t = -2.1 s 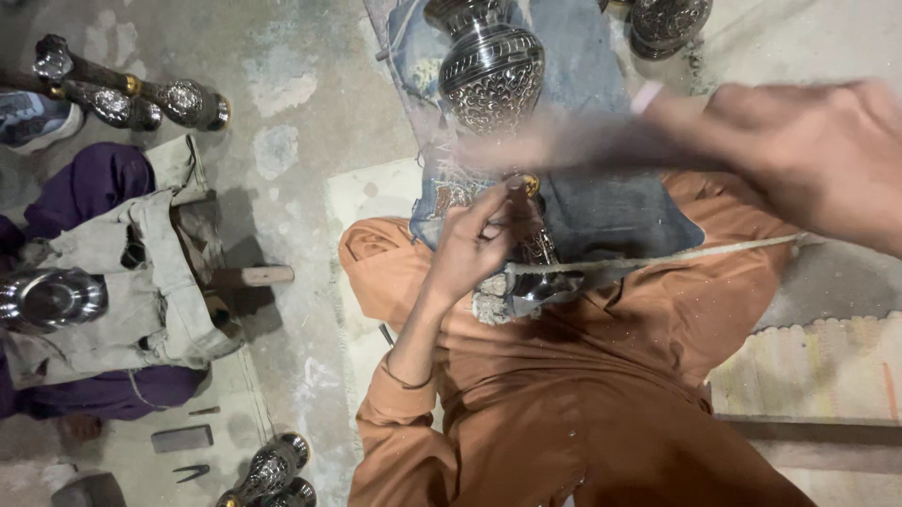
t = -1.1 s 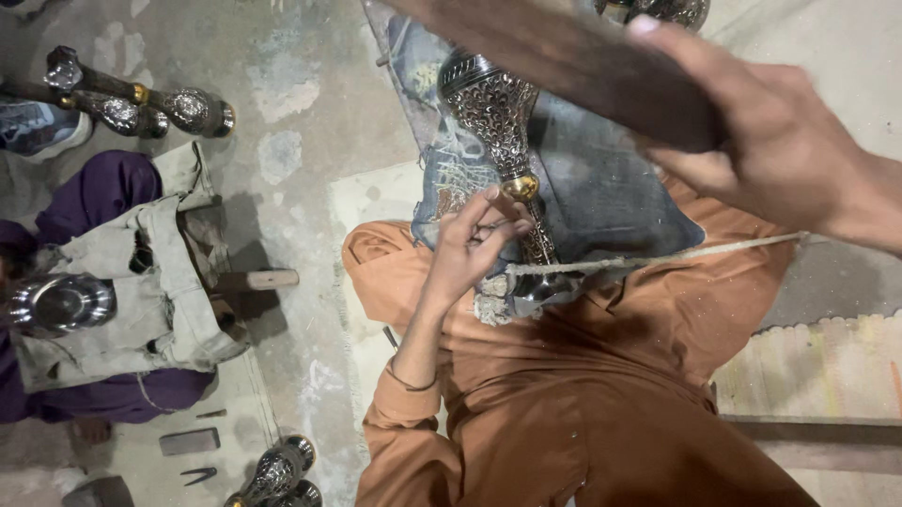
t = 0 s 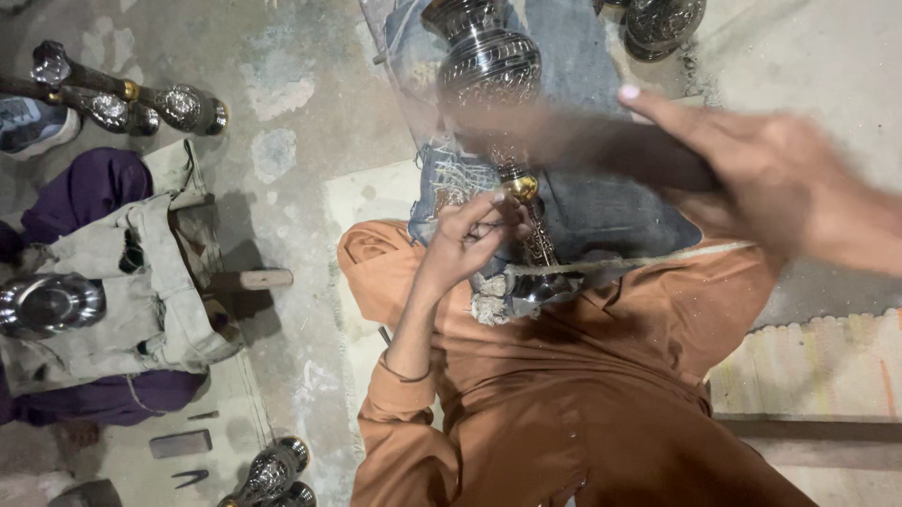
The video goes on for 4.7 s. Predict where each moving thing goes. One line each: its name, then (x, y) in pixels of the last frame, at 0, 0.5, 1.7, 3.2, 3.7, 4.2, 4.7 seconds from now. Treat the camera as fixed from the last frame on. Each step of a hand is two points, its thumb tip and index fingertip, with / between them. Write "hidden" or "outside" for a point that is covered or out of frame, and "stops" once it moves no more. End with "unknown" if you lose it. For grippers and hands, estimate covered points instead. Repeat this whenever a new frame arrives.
long dark wooden striking stick: (599, 145) (598, 161) (591, 84) (615, 80) (656, 102) (661, 132) (659, 106)
small chisel with reddish handle: (503, 214) (503, 212) (375, 124) (403, 66) (524, 189) stops
left hand: (508, 227)/(519, 201) (517, 226)/(524, 206) (391, 115)/(359, 90) (437, 83)/(400, 48) (533, 201)/(529, 156) (526, 207)/(519, 157) (526, 206)/(519, 159)
right hand: (668, 190)/(616, 118) (691, 191)/(651, 120) (647, 198)/(637, 131) (596, 143)/(588, 83) (697, 204)/(689, 125) (748, 155)/(724, 65) (720, 159)/(680, 75)

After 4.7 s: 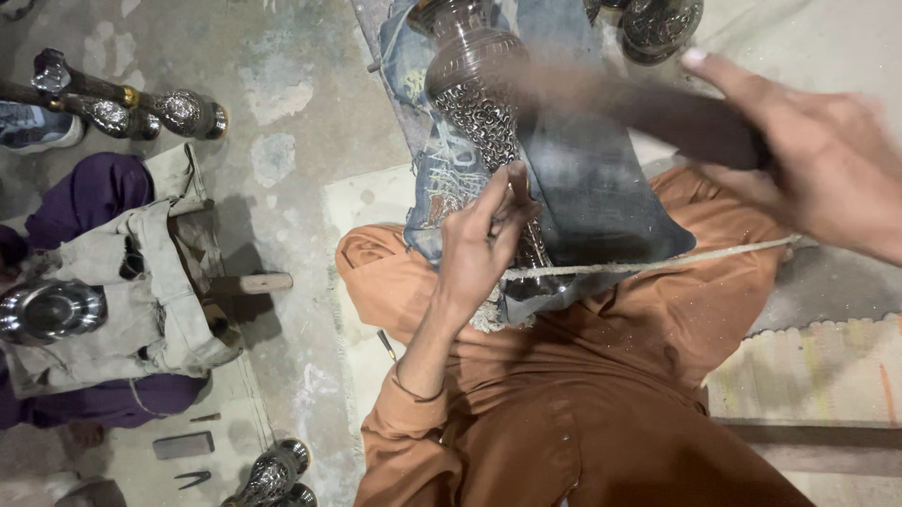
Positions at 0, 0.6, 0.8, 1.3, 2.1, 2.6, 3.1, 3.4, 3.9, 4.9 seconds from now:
long dark wooden striking stick: (655, 110) (661, 95) (671, 83) (652, 145) (673, 50) (664, 103) (624, 48) (597, 138) (582, 75) (623, 131)
small chisel with reddish handle: (517, 190) (524, 187) (528, 187) (536, 188) (540, 175) (525, 194) (518, 200) (515, 203) (522, 201) (532, 196)
left hand: (524, 210)/(516, 164) (532, 211)/(524, 160) (533, 212)/(526, 158) (542, 213)/(540, 156) (549, 200)/(542, 142) (538, 212)/(513, 165) (537, 208)/(521, 189) (537, 206)/(521, 192) (540, 213)/(520, 178) (540, 216)/(534, 171)
right hand: (717, 163)/(676, 80) (706, 172)/(674, 86) (707, 170)/(684, 84) (721, 180)/(707, 95) (709, 154)/(692, 57) (776, 149)/(728, 53) (713, 130)/(667, 32) (681, 150)/(623, 72) (671, 165)/(623, 65) (730, 163)/(689, 91)

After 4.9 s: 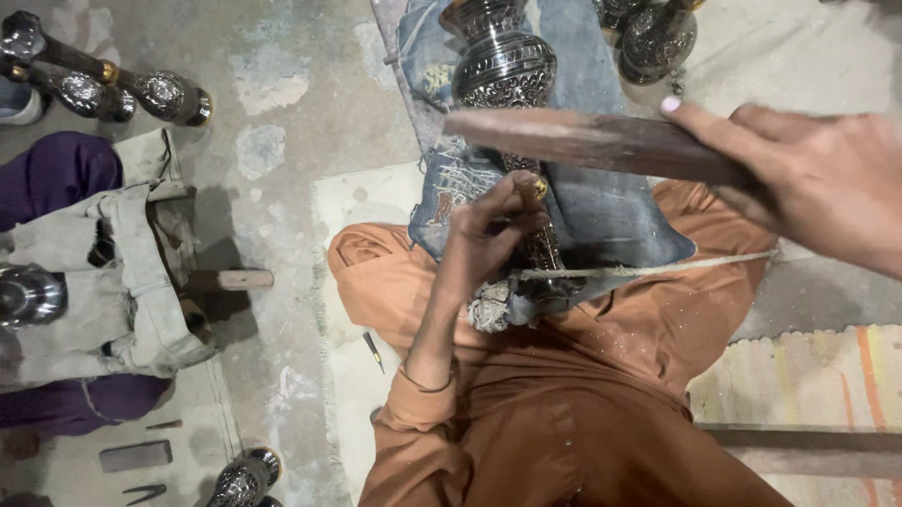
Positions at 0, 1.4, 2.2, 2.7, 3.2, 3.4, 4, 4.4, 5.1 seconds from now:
long dark wooden striking stick: (620, 144) (600, 141) (504, 148) (565, 169) (564, 156) (572, 156) (599, 152) (554, 131) (621, 177)
small chisel with reddish handle: (530, 201) (504, 230) (494, 234) (497, 232) (499, 231) (499, 228) (500, 224) (499, 224) (494, 242)
left hand: (536, 222)/(533, 178) (519, 238)/(503, 219) (516, 241)/(488, 213) (519, 242)/(501, 223) (520, 242)/(500, 217) (521, 239)/(501, 214) (520, 232)/(501, 192) (518, 233)/(500, 207) (516, 252)/(490, 221)
right hand: (718, 180)/(685, 109) (718, 147)/(651, 91) (631, 157)/(546, 102) (668, 151)/(579, 109) (659, 150)/(605, 109) (677, 152)/(603, 117) (703, 135)/(624, 86) (666, 139)/(587, 70) (718, 196)/(678, 135)

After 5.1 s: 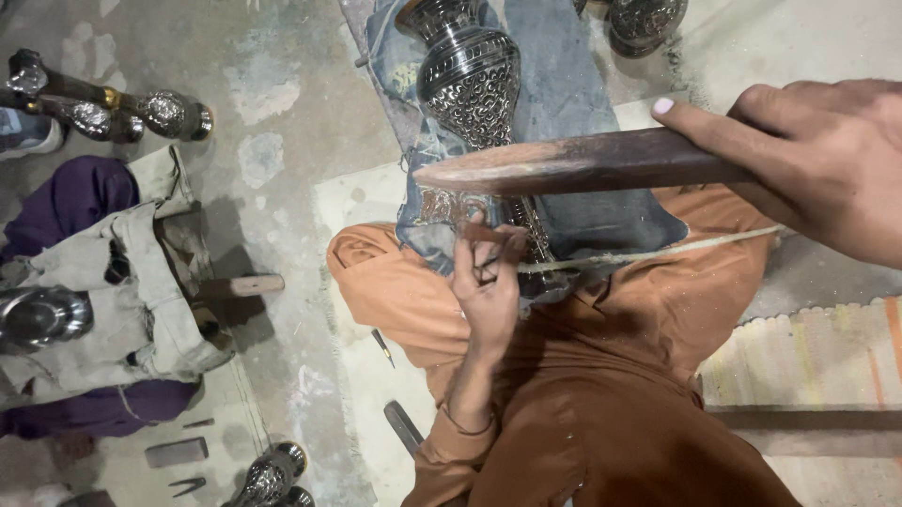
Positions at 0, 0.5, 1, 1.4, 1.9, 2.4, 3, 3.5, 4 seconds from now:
long dark wooden striking stick: (613, 159) (536, 169) (572, 184) (550, 180) (595, 186) (572, 172) (592, 170) (546, 154) (641, 160)
small chisel with reddish handle: (492, 234) (498, 243) (499, 244) (499, 243) (503, 248) (504, 239) (502, 232) (504, 235) (502, 206)
left hand: (515, 242)/(486, 212) (515, 242)/(498, 235) (513, 242)/(499, 234) (516, 247)/(502, 243) (517, 242)/(505, 227) (516, 246)/(499, 228) (514, 235)/(506, 226) (515, 241)/(506, 228) (515, 223)/(501, 174)
right hand: (717, 172)/(669, 111) (677, 184)/(611, 110) (694, 196)/(593, 135) (673, 177)/(599, 133) (654, 187)/(584, 118) (669, 192)/(605, 124) (693, 164)/(617, 110) (671, 150)/(595, 87) (707, 223)/(697, 143)

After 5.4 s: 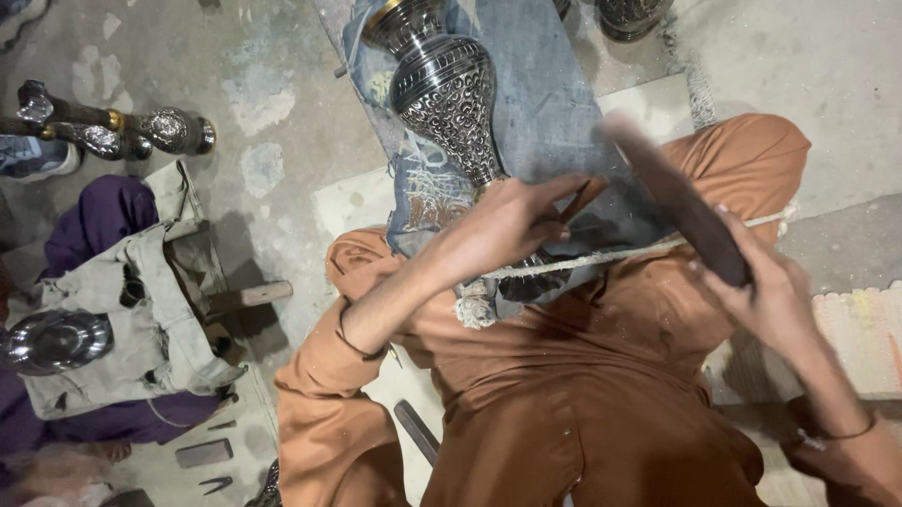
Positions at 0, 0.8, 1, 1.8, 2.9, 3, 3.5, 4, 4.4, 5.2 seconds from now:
long dark wooden striking stick: (679, 201) (717, 169) (716, 176) (696, 166) (554, 125) (568, 165) (559, 125) (584, 118) (573, 128) (573, 147)
small chisel with reddish handle: (575, 206) (573, 201) (575, 201) (497, 195) (503, 224) (501, 226) (505, 222) (509, 217) (514, 216) (507, 210)
left hand: (563, 234)/(589, 175) (567, 230)/(589, 167) (566, 231)/(590, 167) (514, 219)/(496, 160) (507, 231)/(498, 205) (505, 234)/(498, 205) (513, 234)/(502, 195) (521, 236)/(510, 192) (524, 232)/(516, 200) (524, 223)/(508, 191)
right hand: (699, 271)/(732, 205) (708, 264)/(742, 180) (708, 266)/(743, 186) (726, 248)/(742, 163) (678, 171)/(606, 107) (673, 172)/(602, 104) (679, 165)/(605, 103) (697, 173)/(635, 104) (709, 167)/(643, 95) (705, 149)/(621, 96)

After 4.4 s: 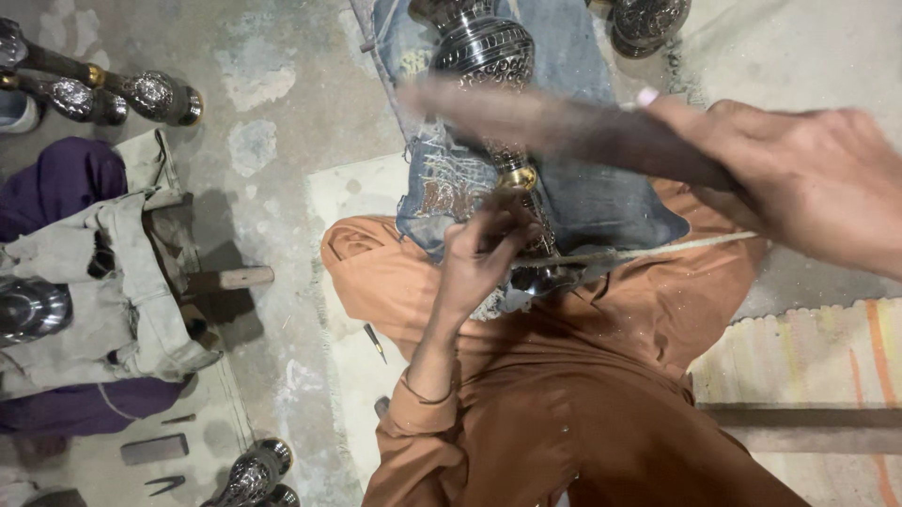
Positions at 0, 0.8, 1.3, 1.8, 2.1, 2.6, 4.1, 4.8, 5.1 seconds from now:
long dark wooden striking stick: (585, 132) (584, 150) (567, 145) (546, 137) (574, 163) (563, 98) (591, 148) (599, 77) (583, 77)
small chisel with reddish handle: (516, 215) (509, 209) (504, 212) (504, 213) (504, 214) (509, 211) (451, 222) (357, 45) (366, 36)
left hand: (524, 232)/(519, 199) (525, 223)/(512, 190) (518, 226)/(504, 188) (516, 227)/(507, 202) (517, 230)/(503, 180) (519, 228)/(513, 184) (476, 233)/(450, 206) (360, 27)/(345, 16) (369, 17)/(360, 11)
right hand: (710, 180)/(656, 106) (709, 162)/(637, 104) (651, 144)/(585, 101) (666, 172)/(599, 109) (677, 175)/(616, 106) (673, 188)/(619, 113) (686, 194)/(648, 100) (582, 151)/(566, 96) (568, 148)/(556, 107)

